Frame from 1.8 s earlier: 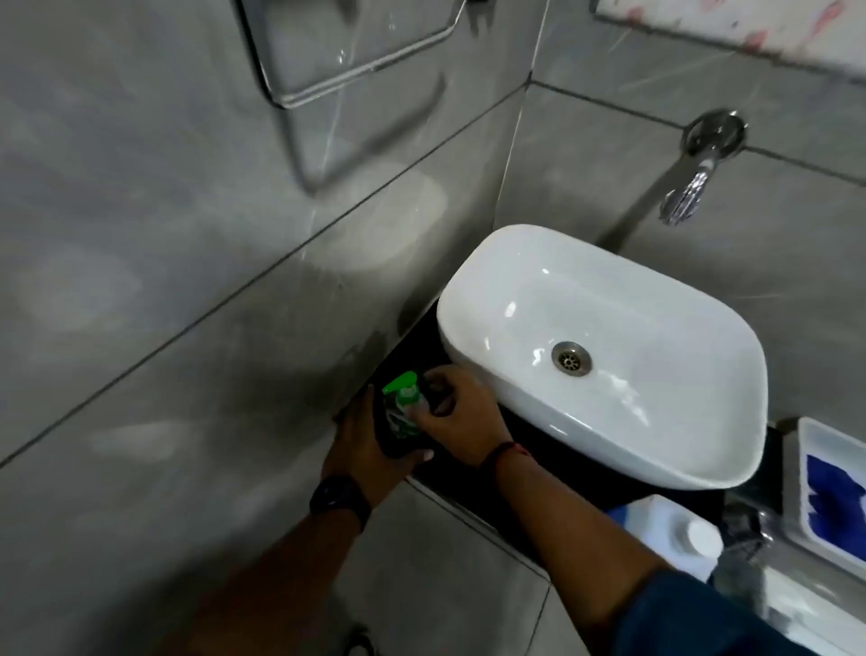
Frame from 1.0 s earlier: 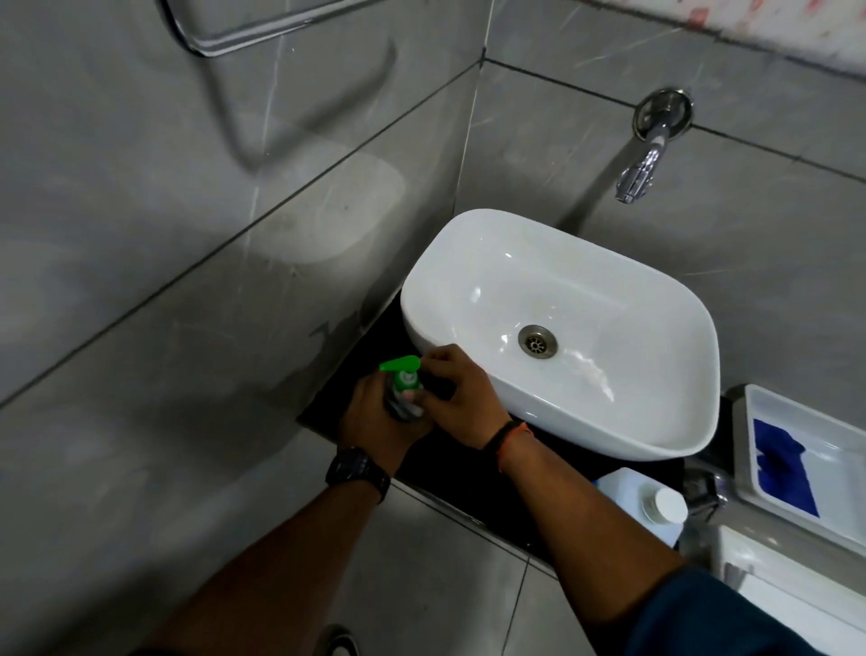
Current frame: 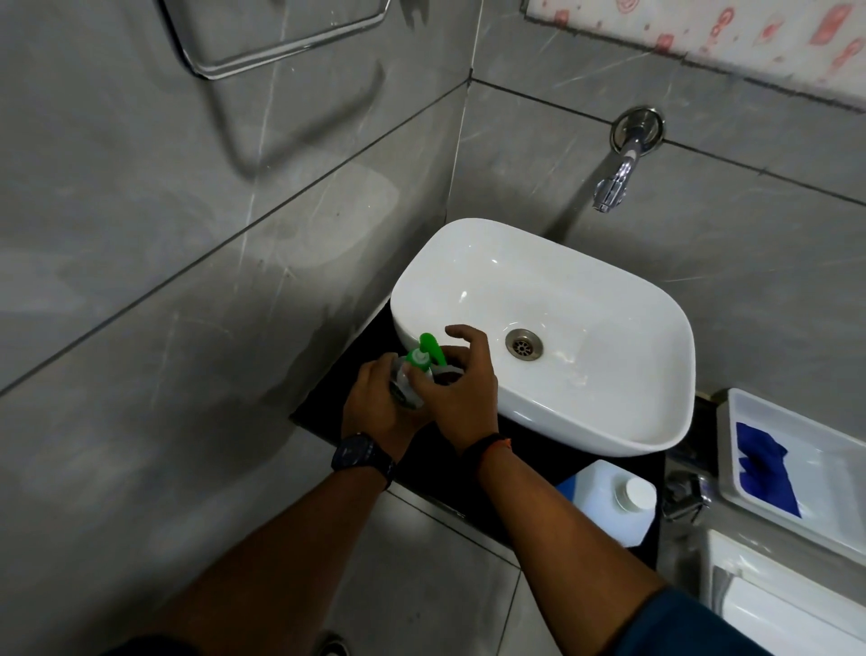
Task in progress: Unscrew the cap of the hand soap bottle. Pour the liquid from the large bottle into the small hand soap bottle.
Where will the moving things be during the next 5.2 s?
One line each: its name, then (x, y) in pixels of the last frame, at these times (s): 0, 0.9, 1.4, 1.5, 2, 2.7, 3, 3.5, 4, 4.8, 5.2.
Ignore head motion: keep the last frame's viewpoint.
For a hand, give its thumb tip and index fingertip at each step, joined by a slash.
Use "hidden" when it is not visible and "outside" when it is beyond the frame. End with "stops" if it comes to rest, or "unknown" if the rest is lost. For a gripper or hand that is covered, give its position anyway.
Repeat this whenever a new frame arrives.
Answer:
small clear hand soap bottle: (406, 385) (408, 379) (407, 380) (406, 380) (406, 379) (377, 370) (379, 381) (375, 395) (368, 398) stops
green pump head with tube: (419, 358) (419, 355) (418, 354) (419, 356) (418, 352) (470, 315) (442, 418) (445, 438) (452, 433) stops
left hand: (432, 394)/(403, 362) (431, 388)/(405, 356) (430, 389)/(402, 359) (429, 390)/(402, 359) (424, 386)/(397, 355) (418, 388)/(364, 349) (418, 397)/(370, 360) (413, 405)/(363, 370) (420, 362)/(352, 318) (644, 517)/(637, 454) (654, 519)/(639, 451)
right hand: (404, 369)/(444, 331) (404, 364)/(451, 329) (407, 365)/(449, 330) (405, 366)/(440, 339) (399, 363)/(438, 332) (457, 334)/(470, 313) (438, 433)/(437, 409) (444, 453)/(444, 427) (478, 345)/(492, 322) (617, 564)/(646, 492) (586, 532)/(617, 477)

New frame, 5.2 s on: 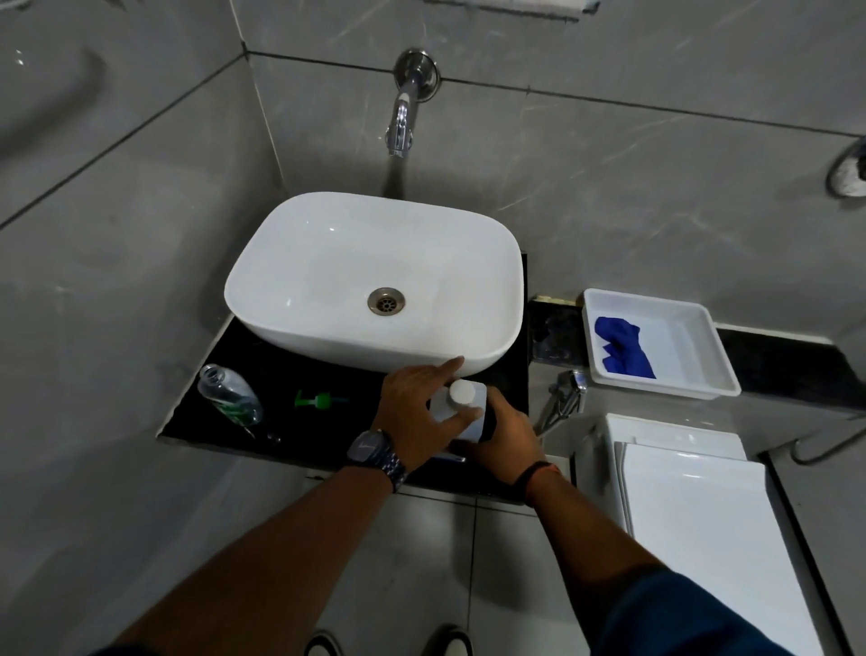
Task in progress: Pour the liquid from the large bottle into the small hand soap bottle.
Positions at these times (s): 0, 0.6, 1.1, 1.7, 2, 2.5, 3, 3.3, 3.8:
small clear hand soap bottle: (233, 399) (233, 399) (233, 399) (233, 399) (233, 399) (233, 399) (241, 384) (257, 368) (250, 363)
large bottle of blue liquid: (460, 417) (457, 413) (454, 415) (451, 415) (451, 416) (444, 414) (446, 418) (444, 416) (439, 412)
white screw cap: (463, 392) (461, 391) (404, 385) (398, 434) stops
left hand: (478, 411)/(458, 360) (473, 404)/(457, 370) (414, 399)/(402, 381) (398, 445)/(393, 423) (382, 417)/(342, 390) (270, 403)/(185, 404) (284, 394)/(194, 370) (280, 380)/(250, 362) (283, 381)/(233, 353)
right hand: (445, 444)/(465, 390) (442, 442)/(462, 388) (440, 445)/(460, 390) (439, 441)/(460, 389) (436, 442)/(459, 389) (429, 441)/(453, 390) (425, 444)/(457, 399) stops

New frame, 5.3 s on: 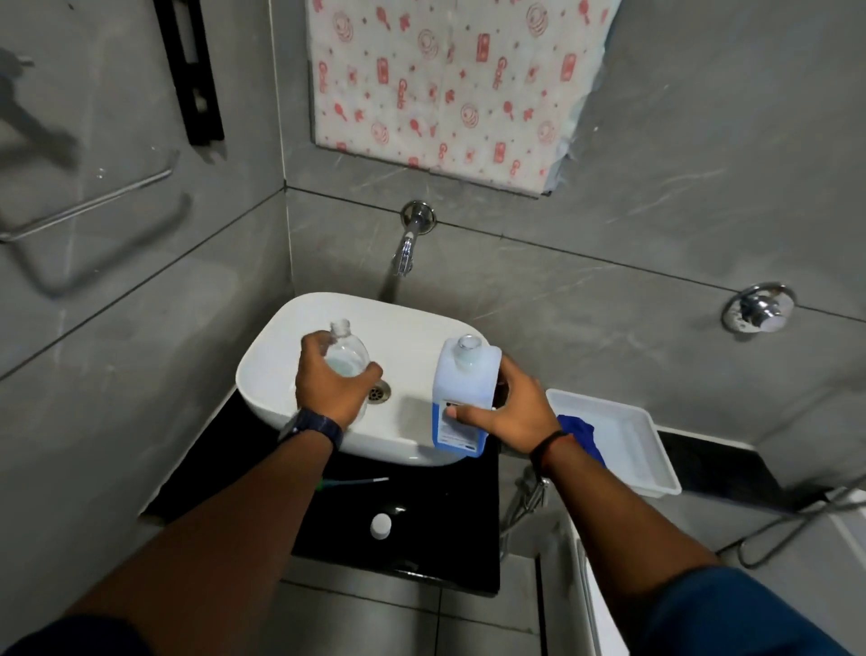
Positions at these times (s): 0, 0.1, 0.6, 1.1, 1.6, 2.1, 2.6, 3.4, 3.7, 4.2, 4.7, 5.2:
small clear hand soap bottle: (345, 356) (364, 370) (392, 399) (399, 404) (401, 403) (397, 403) (394, 400) (393, 398) stops
large bottle of blue liquid: (464, 396) (469, 391) (472, 422) (480, 422) (489, 413) (487, 407) (482, 401) (481, 397) (480, 395) stops
left hand: (381, 370)/(340, 342) (398, 386)/(359, 351) (418, 420)/(383, 365) (427, 426)/(388, 361) (423, 424)/(392, 364) (418, 422)/(390, 366) (413, 420)/(385, 362) (409, 415)/(382, 359) stops
right hand: (448, 412)/(470, 362) (454, 404)/(472, 354) (453, 436)/(473, 391) (454, 437)/(475, 386) (458, 429)/(470, 376) (456, 427)/(465, 373) (452, 421)/(462, 370) (452, 418)/(460, 366) (451, 418)/(461, 365) (445, 417)/(454, 364) stops

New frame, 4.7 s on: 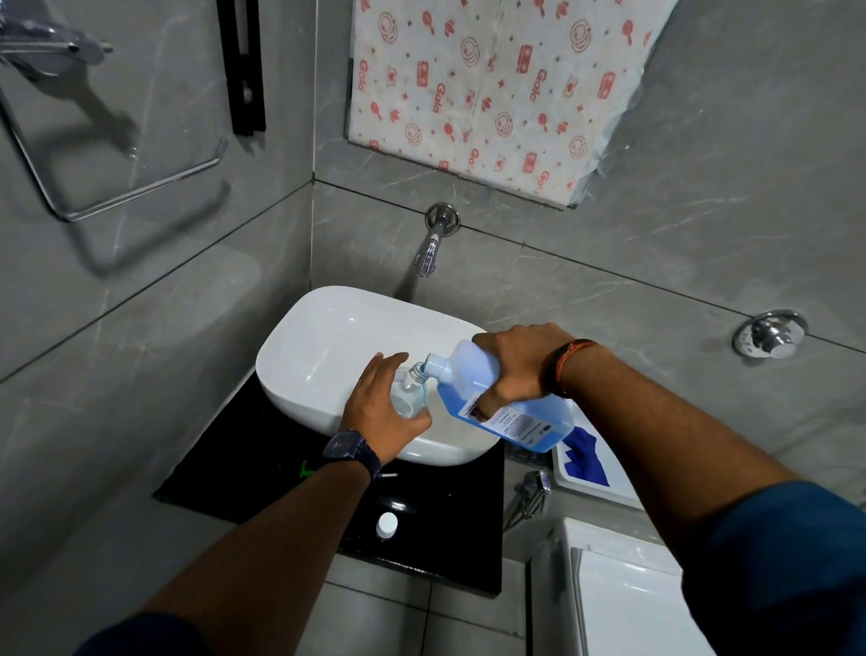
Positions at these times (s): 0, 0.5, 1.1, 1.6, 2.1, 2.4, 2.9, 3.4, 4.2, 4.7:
right hand: (471, 418)/(478, 367) (470, 416)/(480, 368) (468, 420)/(479, 371) (465, 417)/(475, 369) (465, 415)/(474, 367) (466, 413)/(472, 365) (461, 413)/(468, 366) (462, 411)/(466, 366) stops

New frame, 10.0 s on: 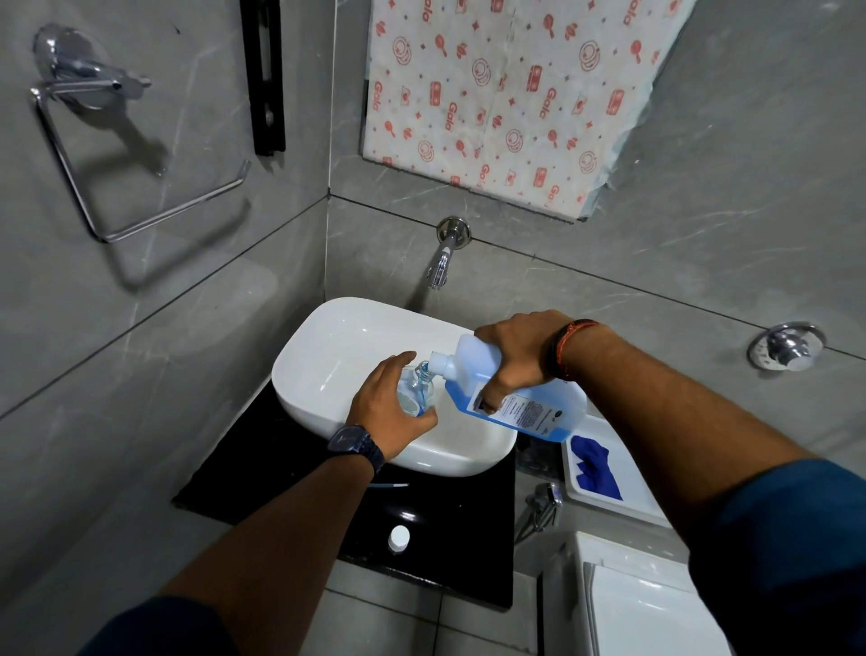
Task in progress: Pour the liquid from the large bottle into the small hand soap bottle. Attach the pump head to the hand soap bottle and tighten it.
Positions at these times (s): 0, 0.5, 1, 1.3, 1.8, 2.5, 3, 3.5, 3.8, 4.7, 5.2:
small clear hand soap bottle: (414, 391) (414, 393) (411, 392) (409, 392) (345, 395) (263, 459) (260, 469) (263, 468) (263, 470) (327, 414) (351, 389)
green pump head with tube: (384, 486) (384, 486) (384, 486) (384, 486) (384, 486) (384, 486) (384, 486) (333, 479) (329, 484) (353, 326) (362, 351)
large bottle of blue liquid: (510, 390) (511, 392) (507, 392) (504, 391) (450, 422) (450, 495) (443, 503) stops
left hand: (436, 411)/(411, 353) (436, 414)/(411, 358) (433, 415)/(410, 358) (432, 413)/(408, 357) (377, 406)/(332, 376) (290, 468)/(261, 440) (291, 480)/(255, 445) (295, 480)/(254, 448) (295, 479)/(253, 453) (363, 432)/(318, 397) (380, 405)/(342, 362)
right hand: (478, 408)/(479, 364) (477, 411)/(476, 365) (476, 410)/(476, 366) (470, 408)/(471, 364) (444, 447)/(448, 388) (442, 521)/(463, 468) (448, 514)/(495, 478) (345, 490)/(348, 465) (340, 489)/(338, 470) (342, 342)/(354, 319) (348, 368)/(360, 348)

